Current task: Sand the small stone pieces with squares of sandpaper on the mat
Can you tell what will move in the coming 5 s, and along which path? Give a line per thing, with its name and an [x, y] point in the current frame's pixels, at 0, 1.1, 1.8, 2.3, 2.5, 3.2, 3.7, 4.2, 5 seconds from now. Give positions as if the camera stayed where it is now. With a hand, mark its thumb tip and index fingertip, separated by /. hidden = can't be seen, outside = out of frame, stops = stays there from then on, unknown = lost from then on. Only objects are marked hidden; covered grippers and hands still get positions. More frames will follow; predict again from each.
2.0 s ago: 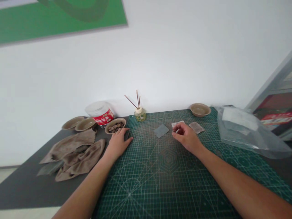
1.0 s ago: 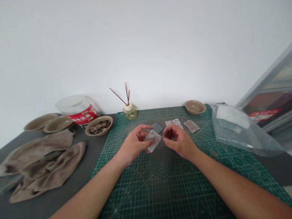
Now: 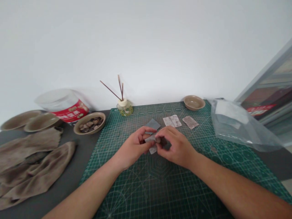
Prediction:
worn gray sandpaper square: [152, 143] [153, 138] [150, 142] [152, 151] [150, 150] [153, 150] [155, 150] [165, 137] hidden
small brown stone piece: [158, 141] hidden [159, 141] [159, 146] [155, 149] [157, 141] [155, 142] [148, 136] [153, 138]
left hand: [157, 142]/[157, 133] [154, 144]/[154, 135] [152, 143]/[154, 138] [149, 143]/[151, 141] [148, 142]/[152, 138] [150, 139]/[156, 142] [156, 144]/[157, 145] [152, 138]/[147, 138] [155, 142]/[154, 140]
right hand: [161, 145]/[157, 141] [159, 145]/[156, 142] [161, 145]/[157, 139] [161, 149]/[158, 146] [158, 153]/[155, 149] [158, 145]/[157, 136] [154, 151]/[154, 139] [162, 143]/[160, 141] [158, 144]/[149, 136]

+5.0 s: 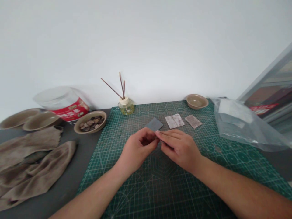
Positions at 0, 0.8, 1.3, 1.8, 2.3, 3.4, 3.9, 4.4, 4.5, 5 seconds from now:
worn gray sandpaper square: hidden hidden hidden hidden hidden [158, 145] [171, 135] [169, 136] [170, 138] [164, 140]
small brown stone piece: [156, 137] hidden hidden hidden hidden hidden [151, 135] [158, 136] [159, 137] [154, 138]
left hand: [158, 141]/[157, 140] [158, 140]/[152, 143] [157, 142]/[153, 143] [157, 140]/[154, 142] [157, 139]/[153, 142] [157, 141]/[152, 143] [152, 136]/[147, 132] [158, 139]/[155, 139] [159, 141]/[156, 140] [156, 141]/[155, 142]
right hand: [162, 144]/[152, 135] [164, 142]/[154, 134] [164, 143]/[154, 136] [163, 143]/[155, 135] [164, 144]/[154, 135] [164, 145]/[152, 137] [167, 136]/[162, 130] [167, 138]/[168, 139] [165, 140]/[165, 140] [162, 142]/[156, 139]

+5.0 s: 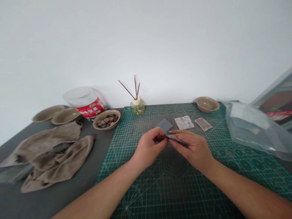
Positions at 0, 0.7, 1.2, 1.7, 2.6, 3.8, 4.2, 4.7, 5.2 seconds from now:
worn gray sandpaper square: [177, 139] [169, 141] [178, 142] [178, 143] [181, 136] [176, 134] [176, 132] [175, 134] [176, 136]

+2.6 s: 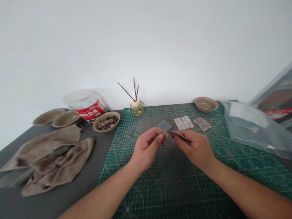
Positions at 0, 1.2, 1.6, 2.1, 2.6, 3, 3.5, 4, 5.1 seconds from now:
worn gray sandpaper square: [181, 136] [176, 134] [175, 133] [175, 134] stops
small brown stone piece: [166, 135] [169, 136] [170, 137] stops
left hand: [166, 136]/[166, 139] [172, 140]/[169, 139] [172, 142]/[170, 139] [173, 143]/[171, 142] [172, 144]/[170, 143] stops
right hand: [176, 139]/[171, 136] [174, 138]/[174, 139] [175, 137]/[173, 137] [175, 139]/[174, 137] [174, 139]/[172, 135] [174, 139]/[173, 135] [176, 139]/[171, 134] [177, 140]/[170, 135] [175, 137]/[174, 131]

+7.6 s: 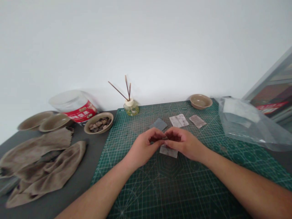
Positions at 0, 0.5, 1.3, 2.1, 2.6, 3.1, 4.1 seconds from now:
worn gray sandpaper square: [169, 151] [171, 152] [165, 152] [162, 152] [161, 152] [164, 152] [163, 154]
small brown stone piece: [165, 141] [170, 148] [166, 147] [167, 151] [164, 152] [171, 153] [166, 148]
left hand: [165, 142]/[165, 139] [163, 150]/[169, 147] [160, 152]/[159, 148] [158, 147]/[159, 149] [159, 149]/[159, 149] [160, 151]/[159, 149] [160, 151]/[159, 148]
right hand: [165, 143]/[163, 140] [172, 153]/[171, 149] [168, 153]/[165, 145] [169, 156]/[167, 156] [169, 158]/[169, 159] [174, 158]/[173, 160] [171, 153]/[171, 154]

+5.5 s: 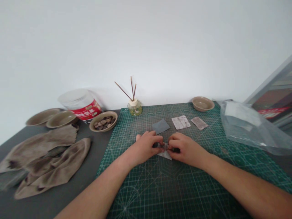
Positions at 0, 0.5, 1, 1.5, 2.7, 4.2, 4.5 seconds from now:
worn gray sandpaper square: [165, 153] [165, 151] [166, 153] [171, 159] [139, 130] [128, 131] [128, 131]
small brown stone piece: [167, 148] [173, 154] [177, 140] [182, 132] [179, 134] hidden hidden
left hand: [163, 150]/[161, 148] [162, 150]/[166, 143] [160, 152]/[162, 149] [164, 160]/[173, 157] [143, 131]/[140, 126] [164, 180]/[171, 172] [164, 184]/[172, 175]
right hand: [172, 153]/[173, 155] [176, 156]/[176, 155] [180, 145]/[177, 140] [183, 136]/[181, 130] [181, 139]/[179, 133] [119, 101]/[130, 89] [119, 93]/[127, 89]

